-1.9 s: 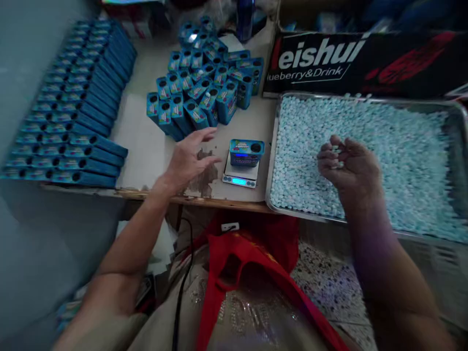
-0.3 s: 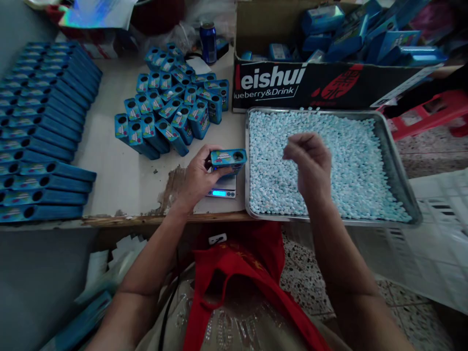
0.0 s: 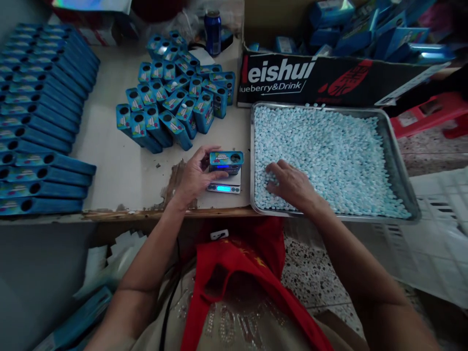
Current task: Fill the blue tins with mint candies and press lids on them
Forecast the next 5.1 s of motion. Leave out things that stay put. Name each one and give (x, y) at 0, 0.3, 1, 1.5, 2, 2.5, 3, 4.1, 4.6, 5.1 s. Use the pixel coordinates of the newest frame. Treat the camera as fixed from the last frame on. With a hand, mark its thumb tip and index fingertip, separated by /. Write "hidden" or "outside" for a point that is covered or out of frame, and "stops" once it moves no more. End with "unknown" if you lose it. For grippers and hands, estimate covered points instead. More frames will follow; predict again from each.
blue mint tin: (225, 162) (227, 165) (227, 165) (228, 163) (251, 157) (207, 150) (43, 143) (60, 154) stops
blue mint tin: (175, 130) (175, 130) (175, 130) (175, 130) (175, 130) (175, 130) (176, 140) (227, 163) stops
left hand: (230, 171)/(219, 150) (188, 160)/(177, 148) (198, 164)/(195, 156) (230, 170)/(227, 152) (234, 161)/(253, 151) (210, 155)/(200, 139) (47, 144)/(52, 129) unknown

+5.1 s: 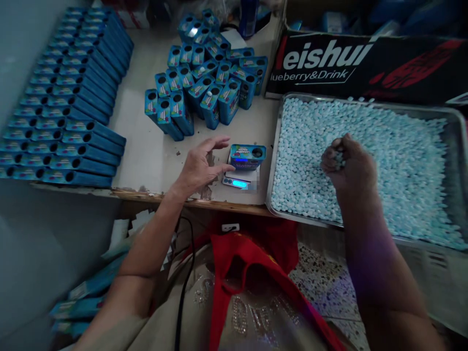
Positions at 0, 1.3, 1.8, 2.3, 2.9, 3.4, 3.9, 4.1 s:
blue mint tin: (247, 157) (246, 151) (240, 153) (240, 156) (240, 155) (240, 156) (240, 156) (260, 153)
handful of mint candies: (338, 158) (329, 156) (313, 173) hidden hidden hidden hidden hidden
left hand: (236, 168)/(231, 139) (251, 159)/(245, 140) (252, 148)/(252, 139) (234, 142)/(227, 137) (246, 144)/(246, 139) (199, 135)/(195, 134) (236, 162)/(231, 138) (248, 156)/(262, 147)
right hand: (341, 134)/(340, 149) (329, 152)/(339, 141) (309, 166)/(308, 164) (303, 171)/(306, 178) (299, 172)/(303, 175) (288, 167)/(294, 166) (295, 158)/(286, 154) (292, 149)/(289, 152)

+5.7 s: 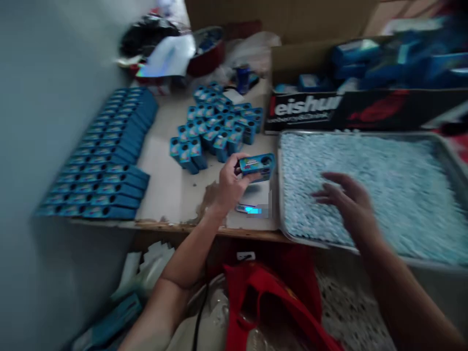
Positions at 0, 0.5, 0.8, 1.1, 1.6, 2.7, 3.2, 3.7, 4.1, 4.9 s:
blue mint tin: (256, 168) (130, 157) (131, 169) (130, 169) (133, 168) hidden hidden hidden hidden hidden
blue mint tin: (198, 153) (198, 153) (198, 153) (197, 159) (255, 189) (255, 189) (255, 189) (255, 189) (255, 189) (281, 173)
cluster of blue mint tins: (218, 122) (218, 122) (218, 122) (218, 122) (218, 122) (214, 133) (212, 149) (215, 146) (218, 142) (218, 142)
left hand: (257, 171)/(249, 157) (127, 157)/(131, 145) (141, 167)/(142, 160) (140, 164)/(143, 164) (141, 163)/(141, 154) (200, 88)/(205, 91) unknown
right hand: (317, 181)/(314, 177) (262, 185)/(261, 184) (205, 157)/(197, 154) (203, 158)/(202, 162) (262, 191)/(264, 195) (208, 93)/(208, 89) (207, 107)/(206, 104) (233, 102)/(234, 96) (298, 200)/(298, 184) (359, 150)/(349, 163)

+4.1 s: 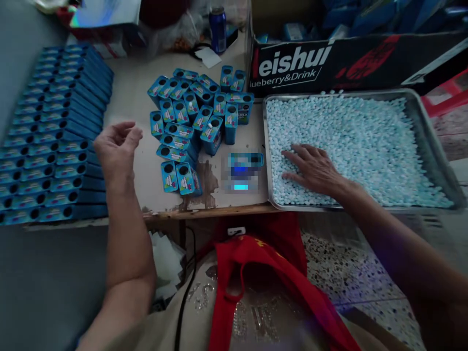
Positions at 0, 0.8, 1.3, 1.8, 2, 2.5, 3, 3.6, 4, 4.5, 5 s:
blue mint tin: (245, 163) (271, 145) (307, 138) (252, 145) (239, 160) (238, 161) (238, 161) (238, 161) (238, 161) (238, 161) (245, 160)
handful of mint candies: hidden (330, 141) (352, 121) (320, 148) (312, 155) (283, 153) (265, 145) hidden hidden hidden hidden
left hand: (145, 124)/(132, 126) (268, 155)/(268, 136) (306, 149)/(308, 130) (257, 154)/(252, 136) (241, 165)/(234, 149) (209, 159)/(197, 136) (221, 156)/(210, 134) (223, 160)/(222, 139) (219, 164)/(220, 142) (219, 165)/(224, 148) (251, 158)/(258, 142)
right hand: (284, 172)/(283, 156) (345, 111)/(334, 127) (370, 60)/(333, 91) unknown

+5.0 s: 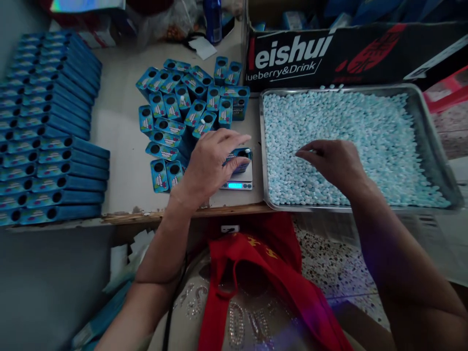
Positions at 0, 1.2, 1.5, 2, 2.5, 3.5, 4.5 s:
left hand: (244, 158)/(252, 140) (218, 166)/(225, 149) (214, 165)/(221, 149) (217, 158)/(223, 144) (240, 149)/(247, 140) (182, 164)/(184, 165) (201, 157)/(201, 154)
right hand: (295, 150)/(297, 155) (256, 154)/(248, 152) (248, 155)/(235, 157) (275, 166)/(266, 153) (291, 163)/(291, 164) (238, 155)/(244, 151) (279, 182)/(271, 166)

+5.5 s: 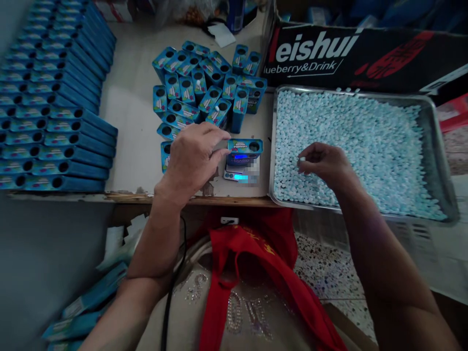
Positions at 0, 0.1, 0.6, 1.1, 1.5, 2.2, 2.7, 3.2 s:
blue mint tin: (244, 150) (244, 150) (244, 150) (244, 150) (244, 150) (246, 151) (284, 133) (284, 137)
left hand: (226, 149)/(232, 141) (224, 151)/(231, 142) (216, 147)/(221, 142) (223, 145)/(231, 139) (226, 148)/(234, 141) (236, 158)/(246, 134) (273, 134)/(293, 124) (278, 139)/(291, 134)
right hand: (292, 162)/(301, 158) (288, 157)/(296, 155) (255, 150)/(252, 145) (292, 174)/(292, 161) (293, 161)/(293, 161) (283, 160)/(281, 158) (299, 130)/(289, 138) (291, 142)/(299, 140)

